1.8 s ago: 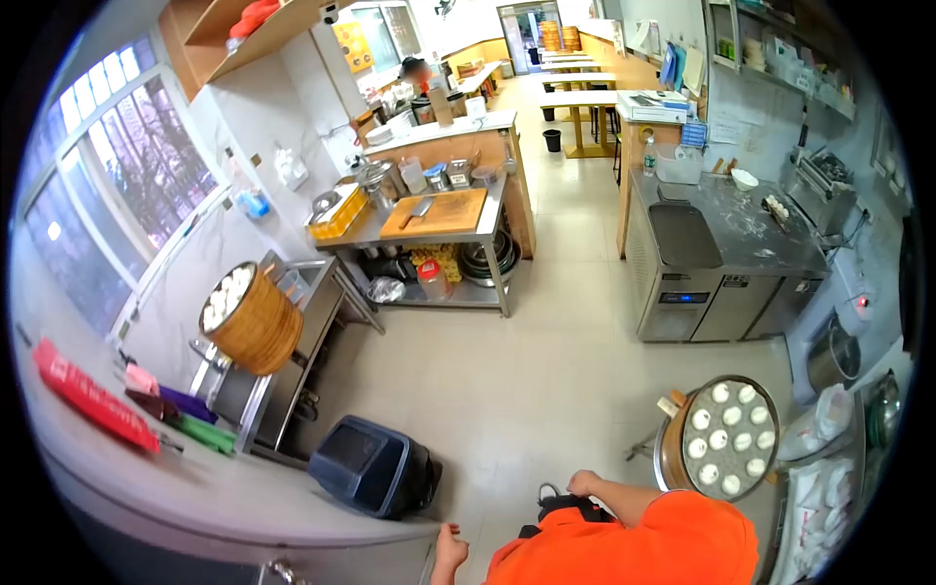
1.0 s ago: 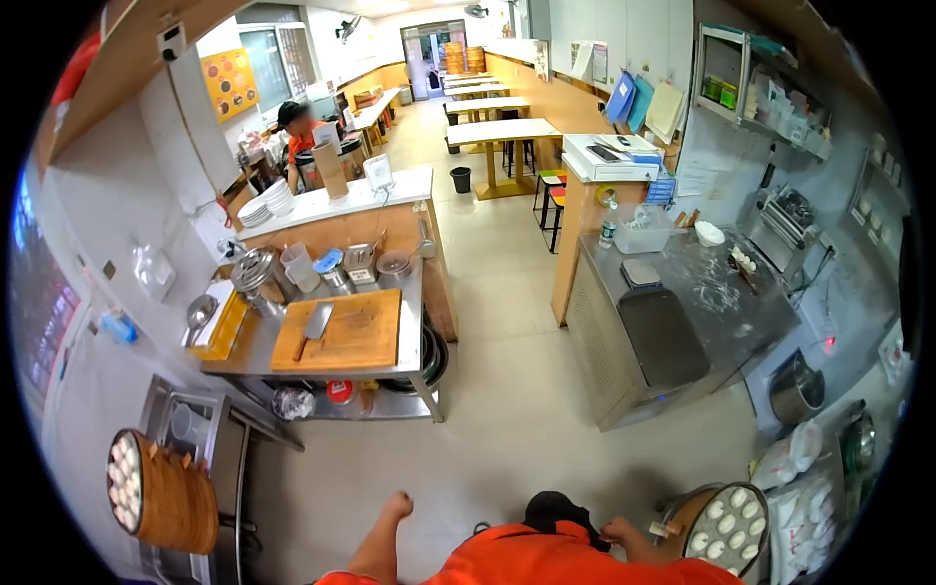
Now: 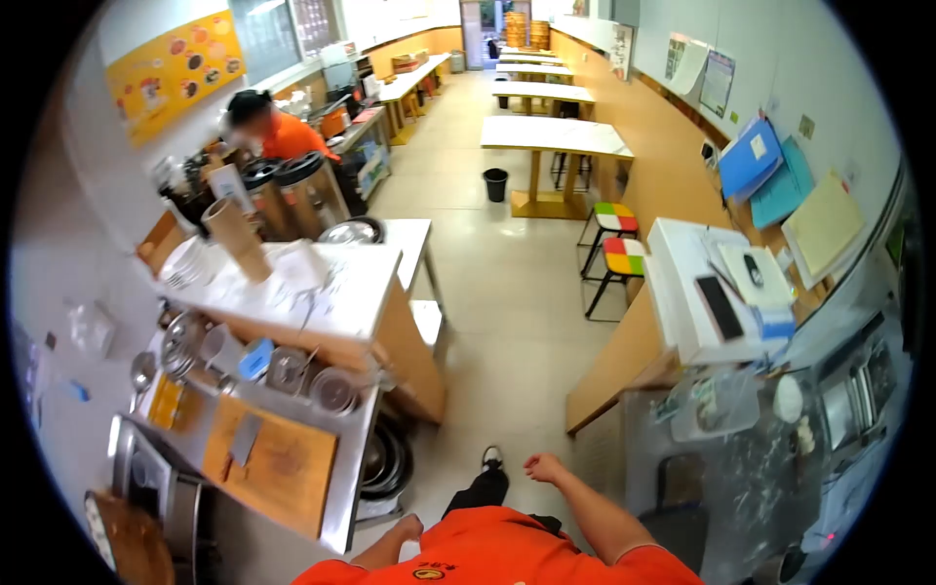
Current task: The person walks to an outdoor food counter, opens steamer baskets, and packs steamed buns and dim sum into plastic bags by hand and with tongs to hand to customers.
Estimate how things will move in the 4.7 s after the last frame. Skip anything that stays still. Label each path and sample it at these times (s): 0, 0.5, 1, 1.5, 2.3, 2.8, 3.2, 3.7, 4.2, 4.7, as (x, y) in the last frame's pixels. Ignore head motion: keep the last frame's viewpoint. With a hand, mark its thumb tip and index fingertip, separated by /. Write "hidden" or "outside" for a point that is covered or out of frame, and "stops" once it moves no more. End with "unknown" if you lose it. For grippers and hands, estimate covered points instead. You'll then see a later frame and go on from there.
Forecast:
left hand: (419, 539)/(420, 538) (500, 287)/(502, 287) (461, 227)/(461, 235) (431, 125)/(430, 130) (405, 119)/(405, 122) (437, 29)/(438, 28) (439, 26)/(438, 23) (455, 37)/(456, 38) (449, 69)/(448, 71) (465, 53)/(466, 54)
right hand: (531, 470)/(526, 469) (571, 322)/(572, 326) (495, 190)/(498, 195) (496, 137)/(497, 141) (472, 119)/(473, 122) (474, 101)/(476, 103) (469, 75)/(469, 76) (483, 79)/(484, 80) (478, 60)/(478, 61) (488, 66)/(488, 67)

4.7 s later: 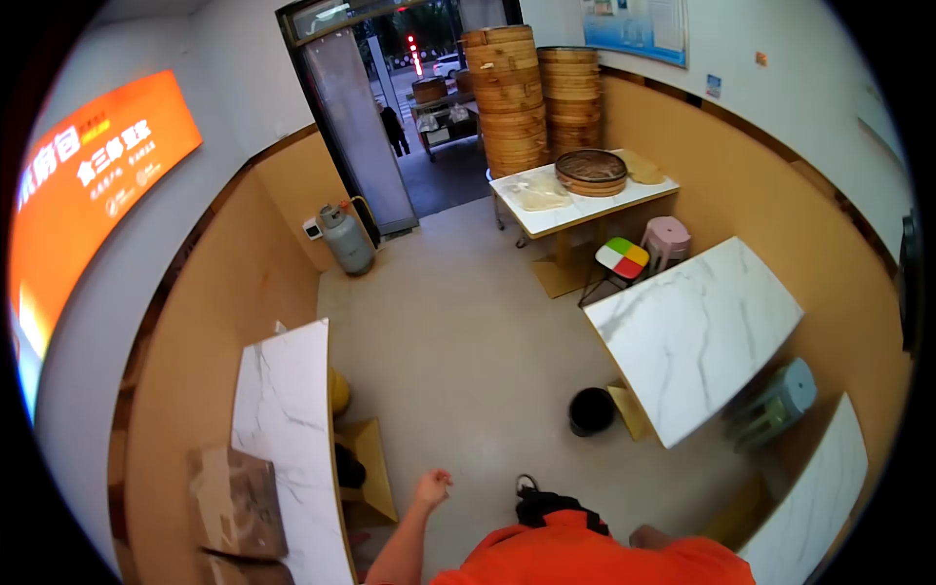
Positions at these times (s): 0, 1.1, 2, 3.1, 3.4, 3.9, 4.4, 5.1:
left hand: (445, 477)/(450, 479) (411, 218)/(412, 221) (407, 151)/(407, 154) (413, 120)/(412, 122) (423, 112)/(422, 114) (414, 85)/(412, 87) (429, 97)/(429, 99) (420, 123)/(421, 126)
right hand: (630, 542)/(634, 544) (483, 226)/(486, 228) (461, 144)/(461, 147) (448, 98)/(448, 100) (450, 88)/(452, 90) (440, 79)/(441, 80) (454, 108)/(455, 111) (458, 103)/(459, 106)

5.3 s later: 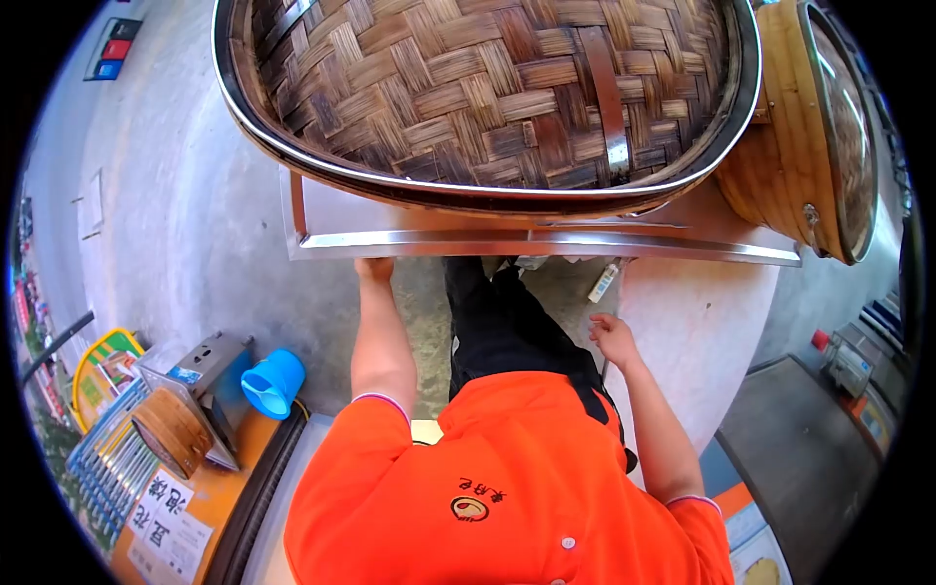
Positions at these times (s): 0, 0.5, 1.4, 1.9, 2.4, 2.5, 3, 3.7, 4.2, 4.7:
clear plastic bag: hidden hidden (406, 372) (420, 408) (405, 422) (400, 408) (493, 409) (618, 500) (711, 488) (688, 457)
left hand: (367, 232)/(370, 221) (366, 238)/(375, 232) (400, 369)/(378, 364) (396, 405)/(348, 352) (397, 441)/(347, 432) (450, 469)/(414, 433) (496, 430)/(496, 417) (680, 438)/(672, 432) (724, 488)/(735, 519) (669, 461)/(656, 461)
right hand: (595, 329)/(591, 320) (583, 330)/(581, 320) (508, 341)/(508, 309) (492, 427)/(505, 371) (463, 448)/(483, 430) (461, 448)/(479, 429) (540, 459)/(543, 438) (658, 492)/(653, 460) (730, 469)/(717, 450) (700, 478)/(718, 468)

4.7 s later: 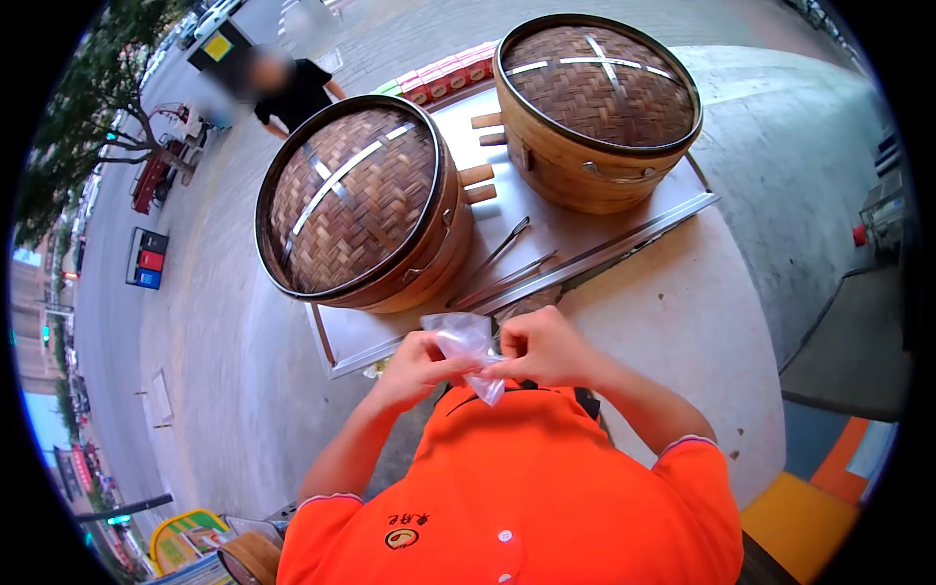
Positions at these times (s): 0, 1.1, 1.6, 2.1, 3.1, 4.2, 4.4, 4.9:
large woven bamboo steamer lid: (352, 200) (352, 200) (352, 200) (352, 200) (339, 90) (341, 176) (359, 185) (380, 199)
woven bamboo steamer lid with metal cross: (598, 88) (598, 88) (589, 48) (571, 78) (544, 83) stops
clear plastic bag: (468, 348) (370, 335) (319, 324) (314, 301) (309, 370) (332, 384) (309, 370) (283, 364)
left hand: (466, 359)/(462, 363) (303, 318)/(351, 307) (270, 320)/(331, 313) (260, 295)/(320, 294) (264, 366)/(313, 356) (299, 371)/(336, 367) (279, 359)/(316, 359) (253, 339)/(289, 351)
right hand: (499, 363)/(524, 356) (462, 340)/(449, 309) (586, 40)/(609, 34) (527, 153)/(529, 120) (291, 40)/(312, 39) (396, 184)/(399, 152) (433, 190)/(443, 189) (503, 239)/(504, 230)

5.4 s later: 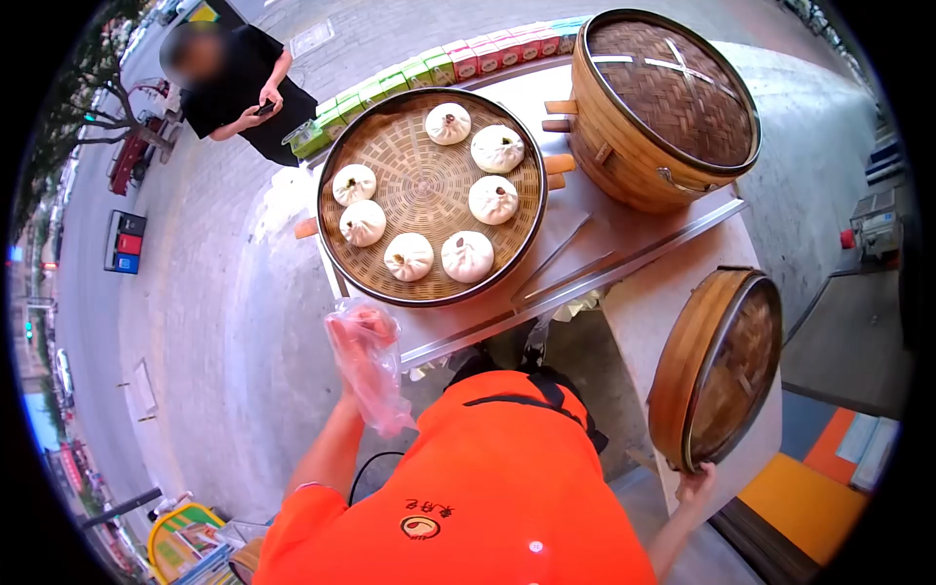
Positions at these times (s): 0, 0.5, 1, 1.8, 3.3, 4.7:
large woven bamboo steamer lid: (718, 369) (717, 349) stops
bamboo steamer tray with seven buns: (431, 197) (431, 197) (421, 194) (360, 125) (277, 437) hidden
dark woven bamboo steamer lid: (263, 576) (263, 576) (263, 576) (263, 576) (263, 576) outside
clear plastic bag: (369, 363) (361, 391) (311, 261) (120, 223) (377, 550) outside
left hand: (326, 320)/(374, 333) (309, 346)/(347, 356) (299, 224)/(317, 224) (117, 155)/(123, 129) (354, 545)/(362, 544) outside
right hand: (703, 460)/(702, 450) (659, 340)/(651, 342) (539, 151)/(553, 141) outside (288, 469)/(284, 465) outside

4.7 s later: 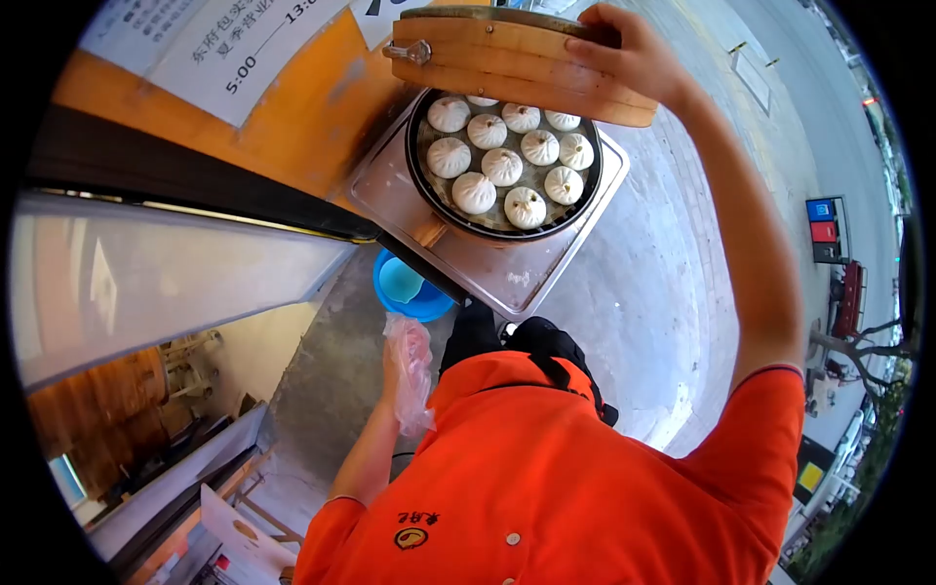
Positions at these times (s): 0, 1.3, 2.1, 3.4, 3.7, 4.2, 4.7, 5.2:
dark woven bamboo steamer lid: (519, 61) (520, 65) (516, 96) (510, 131) (512, 126) (510, 101) (523, 90) (519, 89)
clear plastic bag: (408, 369) (473, 207) (425, 208) (412, 474) (438, 371) (475, 209) (456, 167) (455, 173)
white steamed bun: (472, 193) (482, 163) (441, 162) (376, 542) (423, 391) (461, 178) (466, 183) (470, 187)
left hand: (414, 333)/(418, 336) (488, 197)/(482, 177) (392, 178)/(448, 170) (382, 456)/(405, 434) (415, 345)/(426, 331) (483, 189)/(463, 180) (474, 154)/(453, 134) (453, 147)/(445, 121)
right hand: (572, 52)/(582, 40) (574, 3)/(581, 2) (560, 98)/(569, 76) (496, 271)/(498, 242) (522, 233)/(532, 215) (571, 117)/(578, 85) (573, 85)/(589, 59) (571, 91)/(586, 62)

